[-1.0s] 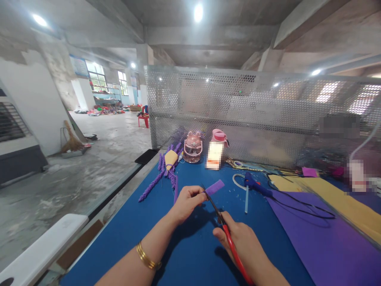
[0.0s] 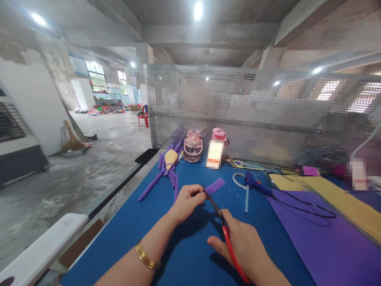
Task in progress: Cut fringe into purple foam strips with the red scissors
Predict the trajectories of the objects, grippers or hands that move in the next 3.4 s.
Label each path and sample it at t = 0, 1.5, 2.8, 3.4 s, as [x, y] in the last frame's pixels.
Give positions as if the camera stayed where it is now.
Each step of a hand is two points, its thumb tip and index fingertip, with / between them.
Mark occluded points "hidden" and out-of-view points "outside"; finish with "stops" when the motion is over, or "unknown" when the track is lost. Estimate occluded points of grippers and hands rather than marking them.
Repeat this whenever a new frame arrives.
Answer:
right hand: [212, 235]/[219, 222] [217, 228]/[219, 232] [223, 224]/[219, 235] [222, 234]/[216, 234]

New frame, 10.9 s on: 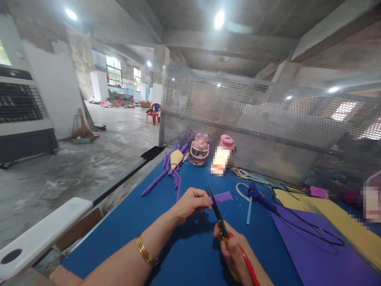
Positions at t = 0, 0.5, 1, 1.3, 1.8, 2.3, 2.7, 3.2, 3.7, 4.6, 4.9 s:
small purple foam strip: [221, 197] [218, 191] [218, 188] [218, 188] [218, 189] stops
left hand: [214, 201]/[210, 208] [212, 196]/[209, 204] [211, 194]/[208, 202] [212, 193]/[208, 202] [211, 196]/[208, 203] stops

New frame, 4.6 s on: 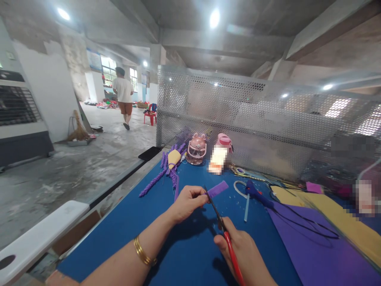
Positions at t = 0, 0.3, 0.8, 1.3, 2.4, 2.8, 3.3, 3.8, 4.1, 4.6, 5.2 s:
right hand: [214, 237]/[217, 228] [212, 238]/[217, 227] [209, 240]/[217, 228] [212, 237]/[216, 227] [212, 237]/[215, 227] [220, 231]/[215, 237] [221, 230]/[216, 237] [221, 229]/[215, 237] [221, 229]/[216, 237] [220, 229]/[216, 237] [218, 238]/[214, 236]

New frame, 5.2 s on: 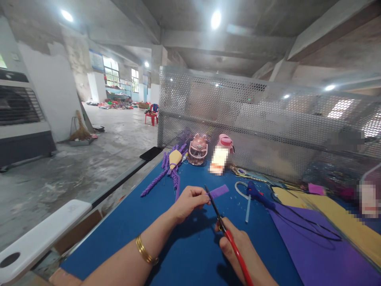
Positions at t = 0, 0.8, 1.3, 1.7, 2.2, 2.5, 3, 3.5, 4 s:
right hand: [219, 238]/[215, 236] [223, 237]/[216, 236] [221, 235]/[216, 236] [222, 228]/[217, 236] [220, 236]/[216, 235] [211, 241]/[218, 227] [211, 237]/[217, 225] [213, 234]/[218, 226] [214, 232]/[220, 228]

